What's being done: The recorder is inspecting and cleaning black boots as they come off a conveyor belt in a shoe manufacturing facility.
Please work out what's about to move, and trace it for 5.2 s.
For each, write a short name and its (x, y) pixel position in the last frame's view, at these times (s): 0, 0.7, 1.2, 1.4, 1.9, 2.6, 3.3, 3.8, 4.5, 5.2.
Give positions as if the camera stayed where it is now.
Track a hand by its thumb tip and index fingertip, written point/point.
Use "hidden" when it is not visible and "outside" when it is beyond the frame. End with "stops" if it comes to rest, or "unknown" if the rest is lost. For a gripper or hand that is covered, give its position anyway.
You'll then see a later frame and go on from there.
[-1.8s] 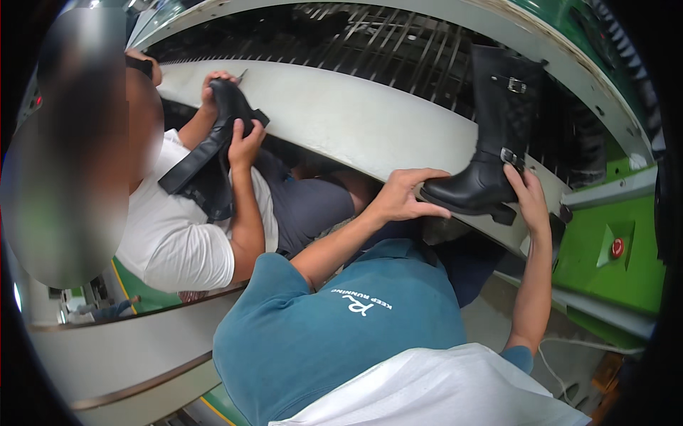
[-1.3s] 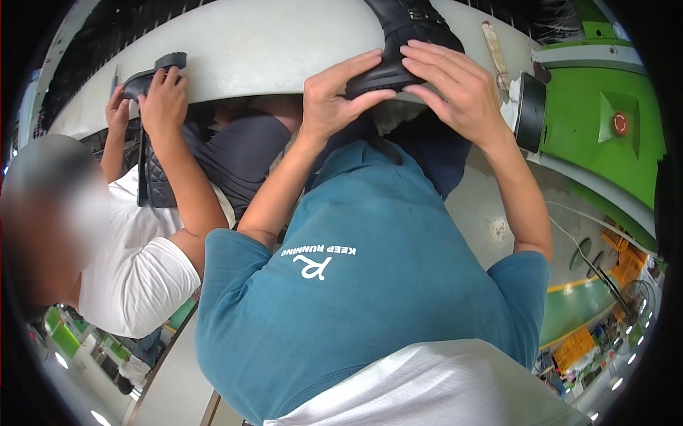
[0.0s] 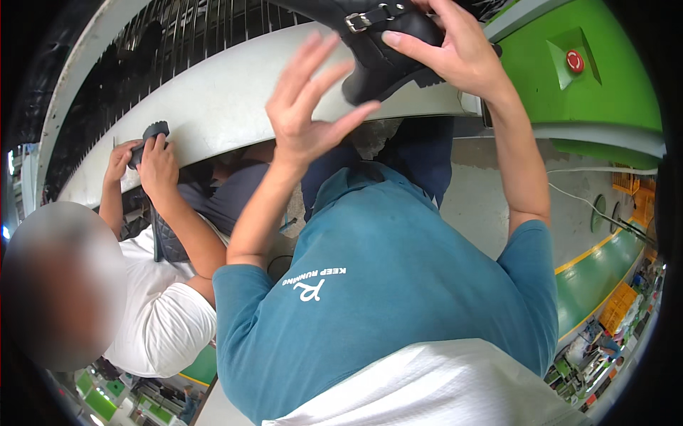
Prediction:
tall black buckled boot: (382, 32) (366, 49) (351, 46) (362, 48) (393, 45) (362, 54) (355, 90) (365, 90) (381, 80) (383, 94)
left hand: (369, 99)/(351, 58) (372, 78)/(349, 30) (367, 69)/(333, 33) (369, 76)/(337, 38) (395, 77)/(362, 39) (364, 76)/(366, 32) (366, 113)/(334, 72) (364, 99)/(350, 70) (395, 100)/(372, 65) (380, 115)/(389, 74)
right hand: (395, 34)/(405, 7) (444, 15)/(389, 8) (435, 14)/(417, 7) (424, 18)/(393, 6) (440, 26)/(397, 6) (428, 68)/(400, 27) (389, 106)/(375, 94) (390, 101)/(374, 86) (401, 90)/(394, 74) (420, 15)/(417, 14)

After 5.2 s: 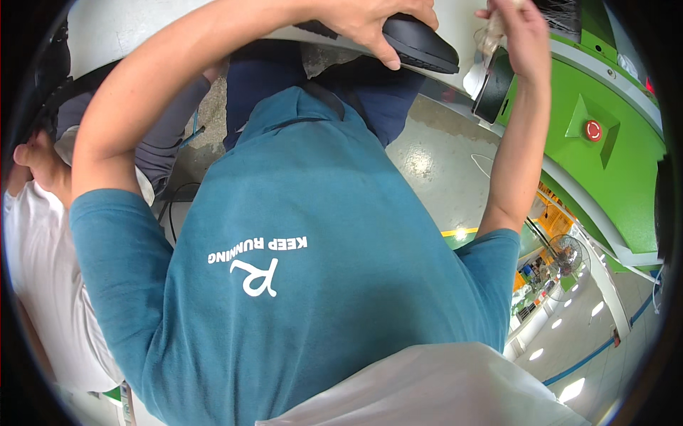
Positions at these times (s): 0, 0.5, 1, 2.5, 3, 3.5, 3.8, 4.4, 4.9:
tall black buckled boot: (411, 40) (410, 43) (418, 50) (408, 40) outside outside outside (363, 15) (345, 14)
tape-wrapped scraper tool: (492, 34) (450, 29) (422, 27) hidden hidden (475, 28) (475, 28) (466, 14) (373, 1)
left hand: (396, 64)/(427, 22) (411, 77)/(419, 19) (418, 80)/(433, 20) (408, 77)/(409, 26) (275, 9)/outside (320, 14)/outside (323, 18)/outside (339, 30)/outside (347, 34)/outside
right hand: outside outside outside outside outside (347, 24)/outside (347, 27)/outside outside outside

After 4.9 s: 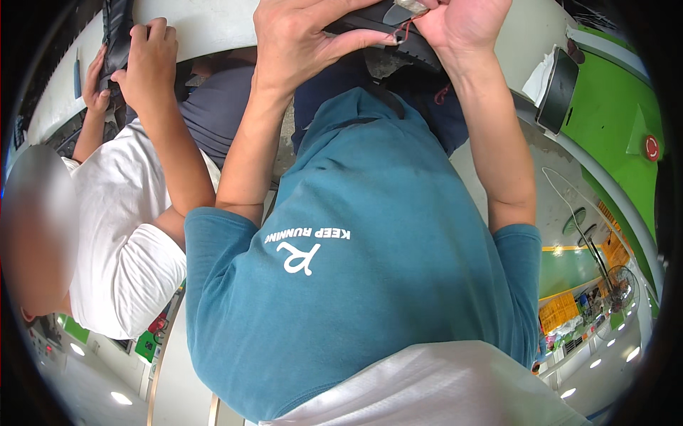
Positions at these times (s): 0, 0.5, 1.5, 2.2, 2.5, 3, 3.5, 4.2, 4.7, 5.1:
tall black buckled boot: (390, 21) (396, 21) (394, 27) (214, 4) (216, 9) hidden hidden hidden hidden hidden
tape-wrapped scraper tool: (411, 6) (388, 1) hidden (535, 22) stops
left hand: (396, 40)/outside (388, 31)/outside (355, 66)/(334, 22) (366, 42)/outside outside unknown

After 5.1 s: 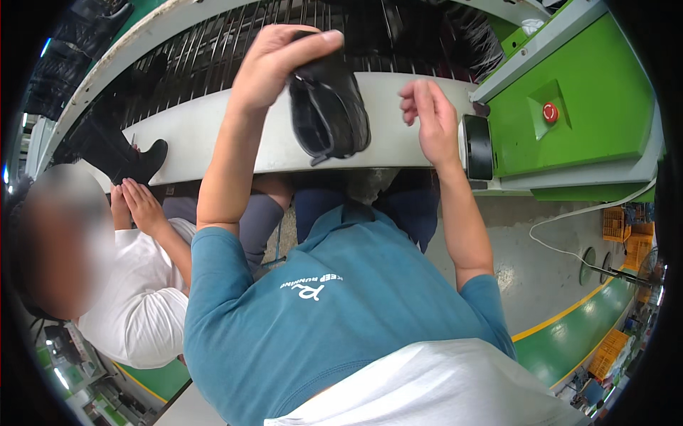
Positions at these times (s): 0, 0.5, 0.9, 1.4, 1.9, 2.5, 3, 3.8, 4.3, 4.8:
tall black buckled boot: (329, 104) (368, 134) (368, 114) (434, 165) (418, 168) (415, 160) (429, 161) (421, 176) (420, 183) (417, 189)
black rubber boot sole: hidden hidden hidden hidden outside outside (363, 127) (361, 110) (340, 90) (340, 90)
left hand: (335, 37)/(332, 59) (388, 54)/(378, 78) (370, 48)/(363, 74) (473, 108)/(433, 114) outside outside (364, 149)/(370, 142) (362, 63)/(361, 63) (426, 112)/(418, 78) (425, 114)/(412, 78)
right hand: (415, 89)/(410, 89) (363, 94)/(383, 110) (393, 96)/(389, 123) (395, 123)/(378, 117) (420, 102)/(400, 99) (423, 103)/(399, 98) (428, 103)/(407, 108) (427, 111)/(405, 106) (435, 119)/(421, 92) (424, 131)/(415, 99)

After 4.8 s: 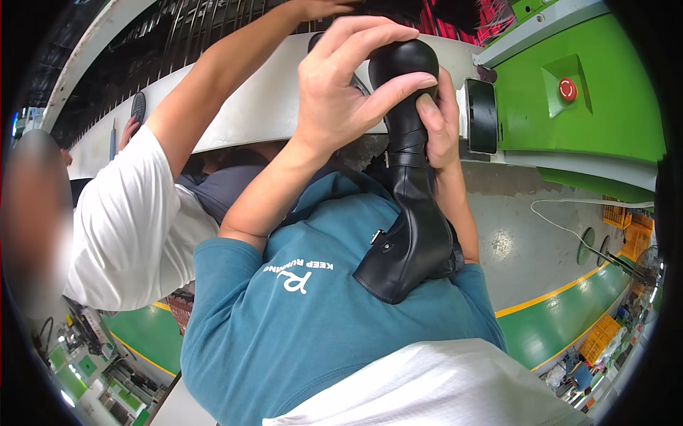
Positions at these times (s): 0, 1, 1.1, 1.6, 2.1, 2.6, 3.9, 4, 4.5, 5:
tall black buckled boot: (410, 170) (419, 159) (421, 158) (429, 169) (404, 171) (391, 180) (387, 178) (388, 182) (392, 183) (396, 187)
black rubber boot sole: (318, 45) (318, 45) (318, 45) (342, 77) (349, 72) (333, 82) hidden hidden hidden hidden
left hand: (422, 79)/(406, 34) (422, 51)/(393, 14) (419, 62)/(389, 23) (340, 41)/(320, 24) (360, 15)/(360, 6) (381, 70)/(371, 17) (384, 78)/(376, 31) (385, 80)/(380, 33) (388, 94)/(383, 33) (397, 83)/(383, 34)
right hand: (421, 98)/(412, 59) (445, 102)/(387, 82) (449, 99)/(386, 87) (441, 118)/(390, 114) (423, 117)/(387, 96) (414, 123)/(377, 95) (406, 128)/(371, 103) (407, 129)/(374, 102) (412, 129)/(368, 109) (417, 134)/(375, 106)

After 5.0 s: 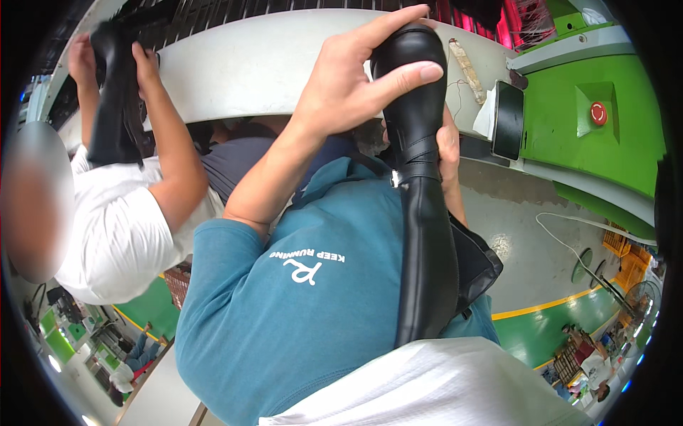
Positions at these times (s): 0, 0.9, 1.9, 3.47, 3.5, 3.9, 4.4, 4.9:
tall black buckled boot: (423, 181) (393, 186) (434, 186) (394, 66) (391, 65) (367, 86) (362, 90) (399, 53)
black rubber boot sole: hidden (407, 83) (413, 87) (386, 112) (386, 110) (361, 114) (353, 107) (399, 100)
left hand: (443, 74)/(433, 20) (381, 86)/(367, 38) (370, 145)/(377, 79) (344, 129)/(344, 87) (344, 125)/(345, 88) (358, 119)/(352, 86) (368, 117)/(361, 89) (369, 105)/(361, 79)
right hand: (452, 129)/(406, 93) (422, 149)/(414, 106) (453, 147)/(449, 106) (426, 53)/(432, 72) (426, 54)/(431, 69) (382, 117)/(376, 94) (384, 110)/(387, 93) (415, 52)/(413, 47)

